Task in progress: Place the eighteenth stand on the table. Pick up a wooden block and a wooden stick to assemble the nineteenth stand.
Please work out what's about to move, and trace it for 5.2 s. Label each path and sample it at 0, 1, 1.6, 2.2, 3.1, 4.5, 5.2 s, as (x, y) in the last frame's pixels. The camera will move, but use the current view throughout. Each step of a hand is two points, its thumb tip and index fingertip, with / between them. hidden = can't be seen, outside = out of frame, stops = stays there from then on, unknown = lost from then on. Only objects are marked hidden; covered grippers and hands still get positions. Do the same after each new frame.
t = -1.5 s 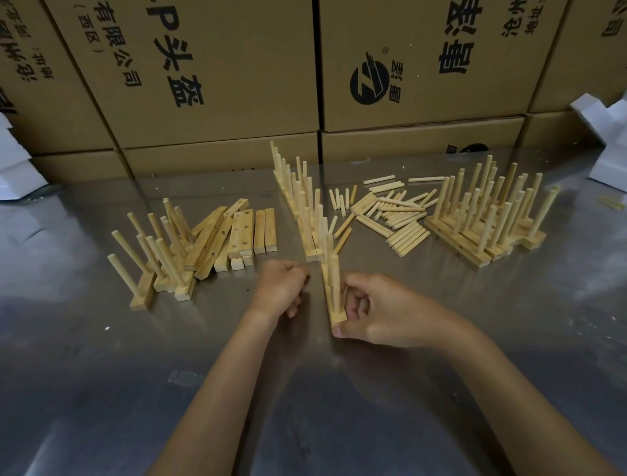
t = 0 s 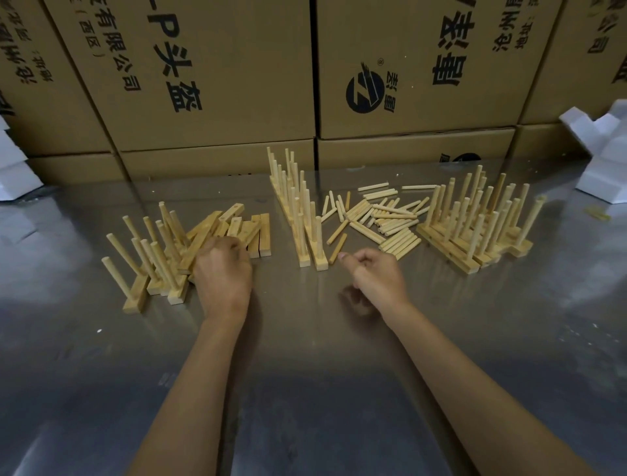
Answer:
wooden block with three holes: (249, 236) (358, 294) (297, 287) (308, 293) (312, 298) (299, 289) (300, 286)
thin wooden stick: (338, 248) (338, 248) (345, 253) (354, 260) (358, 269) (340, 251) (343, 246)
thin wooden stick: (408, 249) (408, 249) (408, 249) (408, 249) (408, 249) (398, 261) (361, 294)
left hand: (237, 248)/(236, 243) (368, 279)/(377, 287) (296, 245)/(325, 267) (324, 255)/(337, 244) (331, 263)/(340, 243) (308, 259)/(319, 250) (308, 253)/(323, 258)
right hand: (339, 251)/(344, 269) (372, 257)/(359, 269) (336, 251)/(345, 256) (354, 264)/(345, 261) (361, 271)/(348, 269) (404, 266)/(404, 275) (370, 295)/(367, 300)

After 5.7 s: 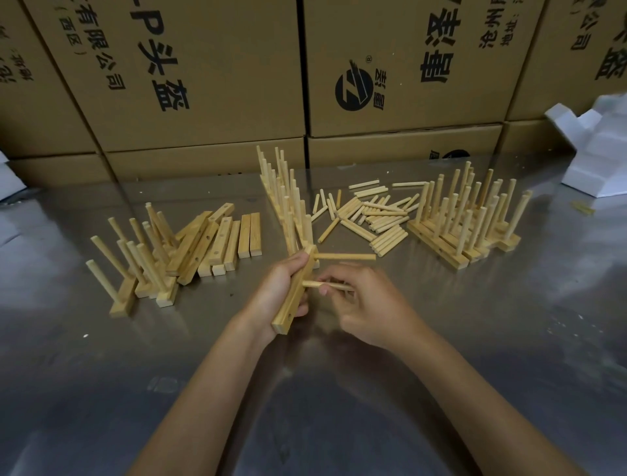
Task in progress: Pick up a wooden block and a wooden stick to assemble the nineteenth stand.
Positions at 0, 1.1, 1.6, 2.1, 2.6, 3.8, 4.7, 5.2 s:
wooden block with three holes: (295, 289) (307, 298) (285, 285) (287, 286) (285, 286) (282, 282) (306, 294) (320, 299)
thin wooden stick: (345, 256) (357, 274) (323, 231) (326, 232) (324, 236) (320, 241) (304, 227) (313, 241)
thin wooden stick: (328, 286) (337, 299) (314, 255) (316, 258) (317, 260) (318, 270) (311, 251) (321, 260)
thin wooden stick: (393, 244) (393, 244) (393, 244) (395, 244) (356, 266) (308, 302) (311, 280) (322, 289)
left hand: (307, 255)/(323, 261) (320, 265)/(331, 268) (297, 254)/(312, 263) (296, 258)/(312, 265) (294, 257)/(312, 263) (283, 249)/(299, 255) (297, 264)/(314, 265) (311, 271)/(314, 266)
right hand: (322, 285)/(312, 285) (325, 286)/(322, 303) (333, 291)/(327, 285) (385, 262)/(385, 264) (367, 281)/(365, 276) (303, 300)/(291, 300) (296, 311)/(327, 331) (314, 328)/(338, 346)

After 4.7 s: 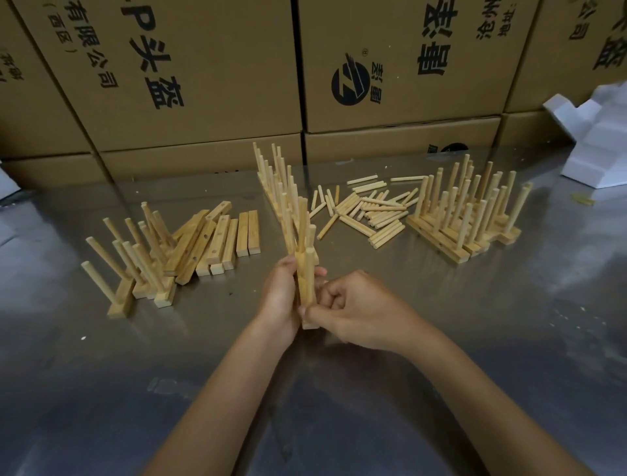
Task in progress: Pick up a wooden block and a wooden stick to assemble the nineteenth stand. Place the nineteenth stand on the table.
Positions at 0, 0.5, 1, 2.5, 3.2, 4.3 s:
wooden stand with three pegs: hidden hidden hidden (315, 225) (309, 227) (283, 219)
wooden stand with three pegs: (289, 238) (289, 238) (289, 238) (289, 238) (289, 238) (264, 248)
wooden block with three holes: (306, 292) (320, 296) (324, 292) (367, 259) (364, 256) (292, 272)
thin wooden stick: (303, 224) (312, 237) (309, 242) (342, 219) (337, 218) (283, 229)
thin wooden stick: (310, 247) (320, 257) (324, 265) (369, 233) (365, 231) (289, 245)
thin wooden stick: (311, 277) (322, 286) (337, 290) (398, 246) (394, 243) (292, 264)
left hand: (296, 262)/(314, 262) (310, 268)/(313, 263) (280, 274)/(299, 265) (272, 258)/(287, 252) (270, 261)/(286, 252) (243, 261)/(246, 249)
right hand: (296, 309)/(328, 328) (315, 326)/(339, 343) (329, 329)/(361, 332) (392, 270)/(401, 271) (391, 266)/(394, 260) (297, 298)/(309, 296)

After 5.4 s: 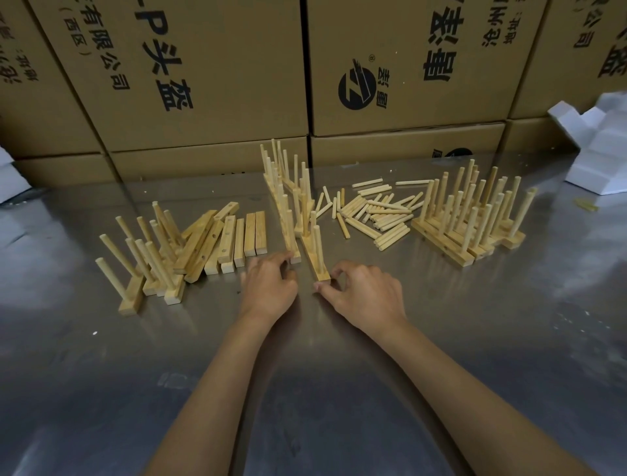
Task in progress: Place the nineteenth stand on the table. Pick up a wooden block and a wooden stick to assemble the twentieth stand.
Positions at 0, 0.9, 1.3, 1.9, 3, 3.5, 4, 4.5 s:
wooden block with three holes: (315, 257) (322, 230) stops
thin wooden stick: (306, 218) (316, 194) stops
thin wooden stick: (313, 234) (324, 208) stops
thin wooden stick: (319, 249) (327, 220) stops
wooden block with three holes: (261, 232) (261, 232) (261, 232) (265, 240) (301, 268) (316, 280) (318, 282) (321, 285)
thin wooden stick: hidden (395, 238) (395, 238) (395, 238) (393, 263) (359, 253) (367, 254) (364, 261)
left hand: (289, 269)/(291, 246) (264, 265)/(270, 244) (256, 259)/(250, 246) (273, 256)/(267, 246) (295, 240)/(316, 264) (323, 252)/(334, 231) (336, 258)/(345, 230) (336, 258)/(346, 233)
right hand: (315, 277)/(332, 278) (319, 247)/(343, 254) (340, 263)/(338, 267) (358, 260)/(346, 260) (390, 262)/(403, 259) (350, 254)/(338, 244) (356, 253)/(352, 252) (359, 245)/(351, 256)

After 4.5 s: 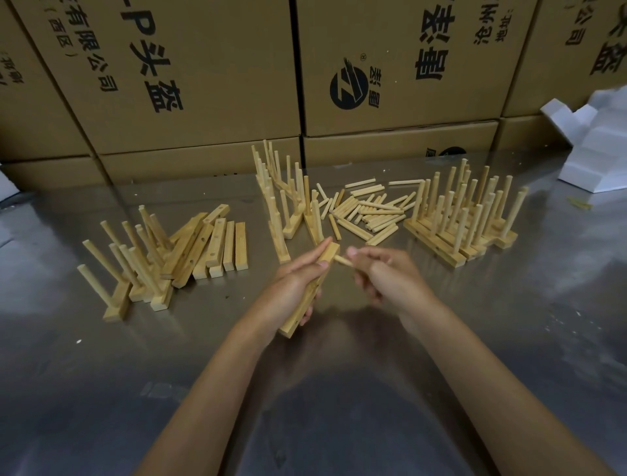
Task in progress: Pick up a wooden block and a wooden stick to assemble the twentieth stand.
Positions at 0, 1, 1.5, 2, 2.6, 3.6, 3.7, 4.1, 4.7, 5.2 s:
wooden block with three holes: (310, 290) (289, 285) (303, 290) (307, 285) (304, 285) (280, 276) (280, 277) (282, 277) (287, 274) (297, 271)
thin wooden stick: (353, 264) (324, 242) (350, 256) (354, 251) (346, 249) (309, 229) (310, 229) (314, 234) (319, 232) (331, 228)
thin wooden stick: hidden (379, 270) (332, 286) (337, 283) (338, 281) (311, 253) (313, 253) (318, 259) (323, 263) (334, 264)
thin wooden stick: hidden hidden hidden hidden hidden (375, 259) (358, 272) (313, 303) (319, 300) (329, 304)
left hand: (325, 262)/(334, 236) (291, 257)/(299, 254) (309, 258)/(323, 251) (313, 252)/(326, 241) (306, 253)/(317, 245) (279, 256)/(298, 258) (281, 256)/(299, 259) (283, 256)/(297, 265) (282, 248)/(295, 249) (291, 247)/(300, 233)
right hand: (348, 247)/(340, 259) (373, 267)/(368, 264) (316, 287)/(310, 283) (326, 281)/(328, 287) (338, 252)/(325, 274) (379, 258)/(381, 255) (357, 274)/(357, 272) (303, 307)/(297, 301) (310, 304)/(298, 299) (314, 306)/(309, 306)

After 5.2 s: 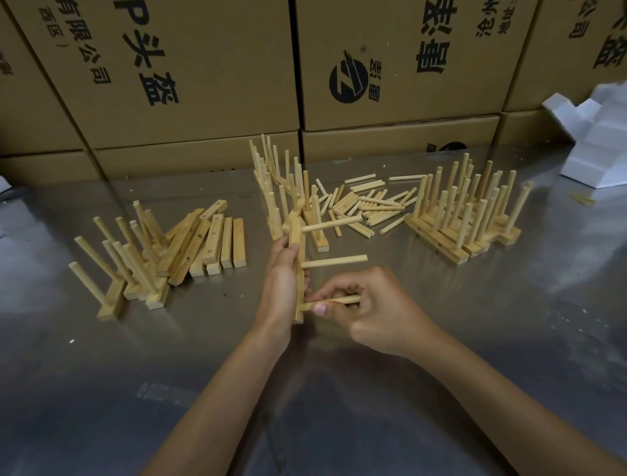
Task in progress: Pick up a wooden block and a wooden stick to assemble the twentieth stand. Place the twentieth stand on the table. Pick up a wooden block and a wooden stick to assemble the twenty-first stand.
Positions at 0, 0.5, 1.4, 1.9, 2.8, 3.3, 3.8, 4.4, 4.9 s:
wooden block with three holes: (316, 232) (316, 232) (313, 206) stops
thin wooden stick: (307, 190) (307, 190) (310, 174) (309, 168) stops
wooden block with three holes: (297, 268) (302, 277) (326, 244) (318, 235) stops
thin wooden stick: (332, 224) (318, 223) (320, 208) (316, 198) hidden hidden hidden hidden hidden
thin wooden stick: (335, 261) (326, 246) (326, 219) (319, 210) hidden hidden hidden hidden hidden
thin wooden stick: (331, 302) (330, 277) (331, 234) (320, 224) stops
wooden block with three holes: (239, 242) (239, 242) (239, 242) (238, 238) (255, 263) (288, 282) (294, 289) (306, 296) (296, 291)
thin wooden stick: hidden (355, 226) (355, 226) (355, 226) (356, 226) (354, 236) (350, 253) (357, 260) (339, 244)
left hand: (291, 243)/(300, 229) (297, 255)/(325, 257) (244, 259)/(260, 242) (252, 262)/(242, 245) (249, 243)/(265, 250) (301, 239)/(320, 258) (313, 245)/(325, 230) (319, 253)/(332, 243) (301, 252)/(315, 252)
right hand: (314, 305)/(309, 304) (290, 322)/(297, 284) (320, 263)/(334, 249) (314, 249)/(333, 254) (360, 231)/(364, 227) (375, 251)/(362, 242) (360, 256)/(351, 249) (363, 260)/(354, 263) (379, 226)/(373, 223)

